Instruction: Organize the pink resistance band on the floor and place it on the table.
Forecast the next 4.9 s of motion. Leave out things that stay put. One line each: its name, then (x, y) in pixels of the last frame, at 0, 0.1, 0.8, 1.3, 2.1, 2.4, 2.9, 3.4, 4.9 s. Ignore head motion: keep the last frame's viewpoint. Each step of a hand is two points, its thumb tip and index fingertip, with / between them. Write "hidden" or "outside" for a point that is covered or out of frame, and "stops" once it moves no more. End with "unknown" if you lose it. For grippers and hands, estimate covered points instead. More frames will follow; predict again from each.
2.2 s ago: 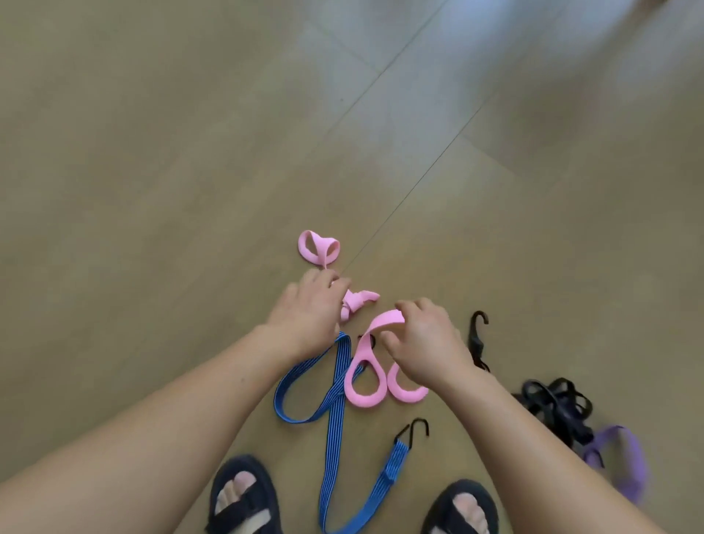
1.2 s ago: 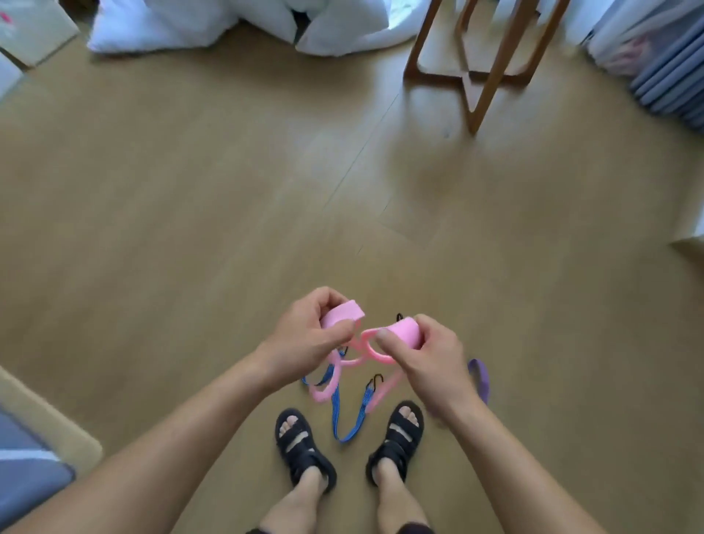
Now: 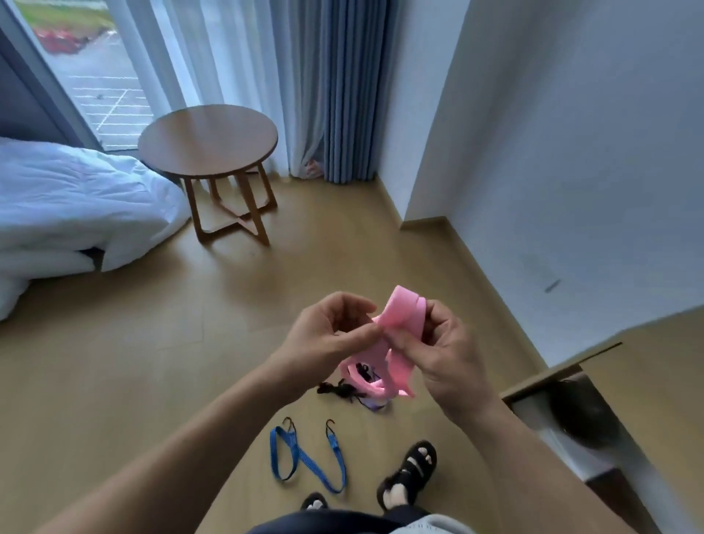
pink resistance bands with loop handles: (391, 341) (437, 360) outside hidden outside outside outside outside outside
left hand: (382, 331)/(376, 316) (417, 364)/(415, 355) outside outside outside outside outside outside (659, 480)/(641, 441)
right hand: (387, 331)/(392, 310) (415, 334)/(424, 316) outside outside outside outside outside outside outside

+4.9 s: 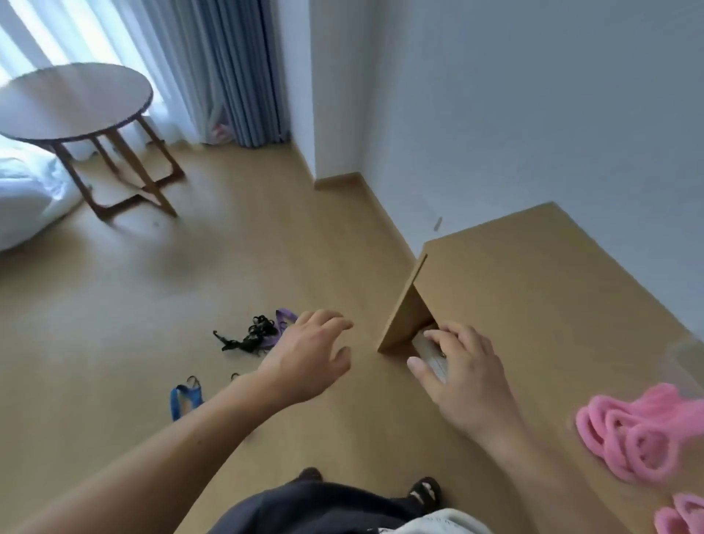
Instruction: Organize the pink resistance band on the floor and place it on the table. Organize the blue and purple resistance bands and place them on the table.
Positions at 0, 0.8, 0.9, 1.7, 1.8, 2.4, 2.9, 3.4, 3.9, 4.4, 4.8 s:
blue striped band with hooks: (185, 399) (185, 399) (185, 399) (185, 399) (185, 399) (205, 367) (210, 314) (133, 183) (127, 77) (196, 94) (210, 102)
purple striped band with hooks: (282, 323) (282, 323) (282, 323) (282, 323) (282, 323) (283, 337) (227, 312) (184, 217) (206, 115) (254, 149) (281, 136)
left hand: (349, 344)/(353, 317) (155, 334)/(146, 320) (144, 337)/(136, 325) (238, 371)/(230, 370) (243, 380)/(234, 381) (248, 367)/(251, 367) (226, 336)/(226, 331) (180, 227)/(187, 225) (202, 193)/(211, 202) (237, 107)/(252, 118) (240, 145)/(263, 150)
right hand: (412, 359)/(424, 335) (213, 306)/(215, 289) (201, 307)/(203, 290) (247, 353)/(251, 345) (255, 357)/(258, 349) (276, 358)/(277, 353) (236, 333)/(236, 328) (183, 252)/(183, 237) (178, 109)/(191, 119) (231, 129)/(239, 130) (258, 113)/(263, 114)

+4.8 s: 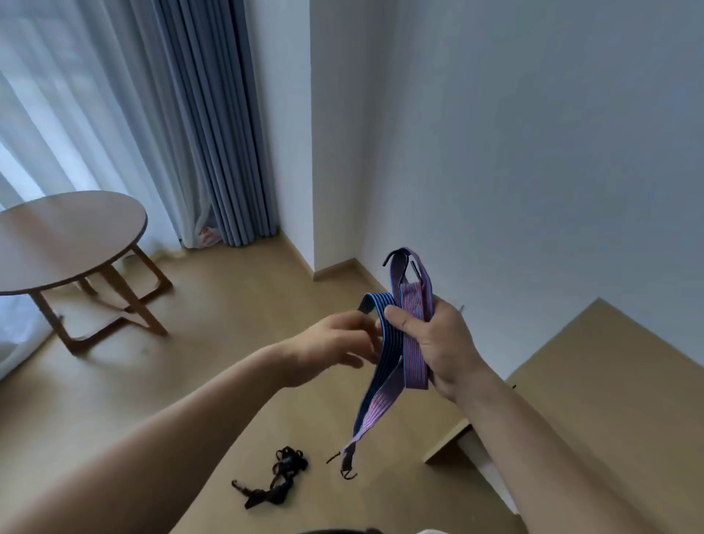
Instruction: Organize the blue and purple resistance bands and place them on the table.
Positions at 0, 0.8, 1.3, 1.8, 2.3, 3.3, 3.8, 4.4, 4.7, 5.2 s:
blue striped band with hooks: (383, 347) (417, 382) (559, 474) outside outside outside outside outside outside outside
purple striped band with hooks: (412, 330) (480, 377) (676, 485) outside outside outside outside hidden hidden hidden
left hand: (370, 352)/(384, 342) (450, 318)/(435, 336) (571, 524)/(575, 506) outside outside outside outside outside outside unknown
right hand: (385, 310)/(387, 308) (447, 353)/(462, 345) (634, 438)/(675, 453) outside outside outside outside unknown

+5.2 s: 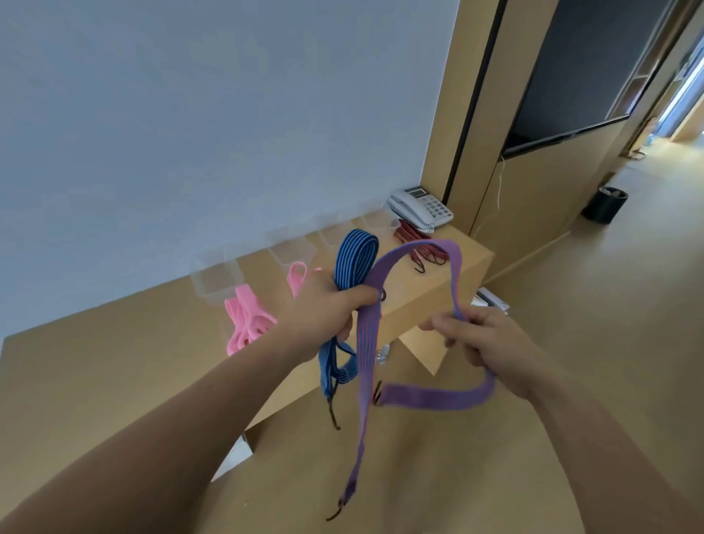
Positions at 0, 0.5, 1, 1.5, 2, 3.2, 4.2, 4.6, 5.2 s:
blue striped band with hooks: (348, 303) (467, 257) (484, 294) (477, 246) (473, 233) (532, 194) (454, 208) (434, 210) (428, 219)
purple striped band with hooks: (429, 286) (547, 278) (559, 269) (529, 212) (517, 223) (595, 180) (474, 189) (449, 194) (440, 203)
left hand: (374, 295)/(360, 313) (498, 250)/(496, 263) (511, 295)/(499, 307) (503, 240)/(496, 252) (501, 230)/(497, 229) (529, 181)/(518, 204) (446, 202)/(454, 218) (437, 226)/(431, 230) (423, 248)/(410, 245)
right hand: (428, 322)/(422, 330) (466, 333)/(465, 328) (505, 255)/(507, 267) (510, 218)/(487, 227) (500, 215)/(489, 228) (525, 222)/(515, 213) (443, 213)/(437, 211) (419, 221)/(418, 223) (423, 227)/(422, 220)

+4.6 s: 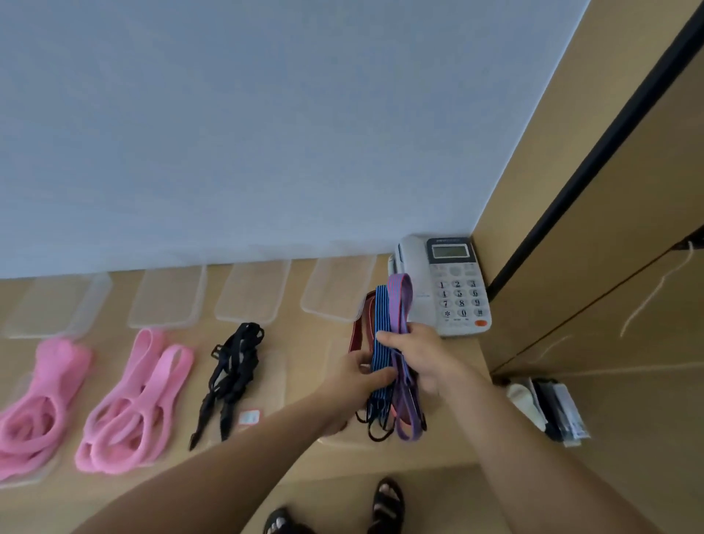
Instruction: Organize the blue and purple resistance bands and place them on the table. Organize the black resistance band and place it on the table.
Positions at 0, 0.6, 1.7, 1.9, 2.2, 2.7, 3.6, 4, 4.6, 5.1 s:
blue striped band with hooks: (381, 352) (381, 352) (370, 364) stops
left hand: (394, 371)/(389, 364) (373, 377)/(366, 354) outside outside outside outside outside outside outside outside
right hand: (377, 337)/(375, 335) (386, 344)/(405, 322) outside/(89, 481) outside outside outside outside outside outside outside

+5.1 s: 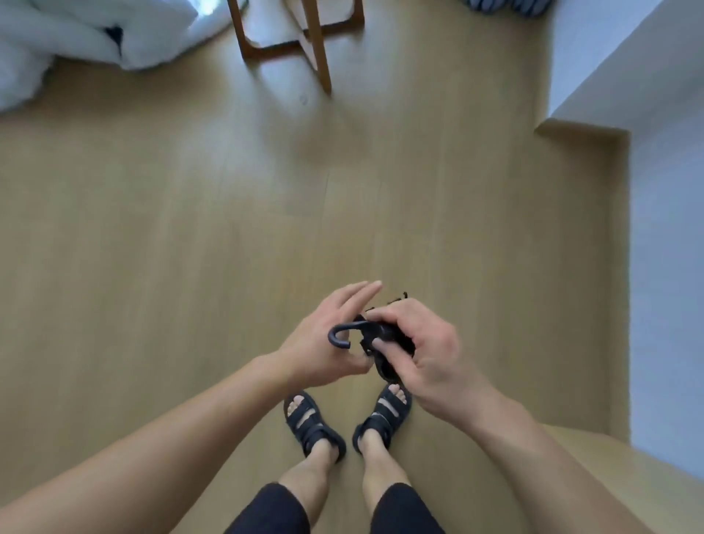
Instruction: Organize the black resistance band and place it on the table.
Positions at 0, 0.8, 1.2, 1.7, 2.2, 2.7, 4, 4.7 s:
black band with hooks: (383, 339) outside hidden hidden hidden hidden hidden hidden
left hand: (372, 357)/(380, 282) outside unknown

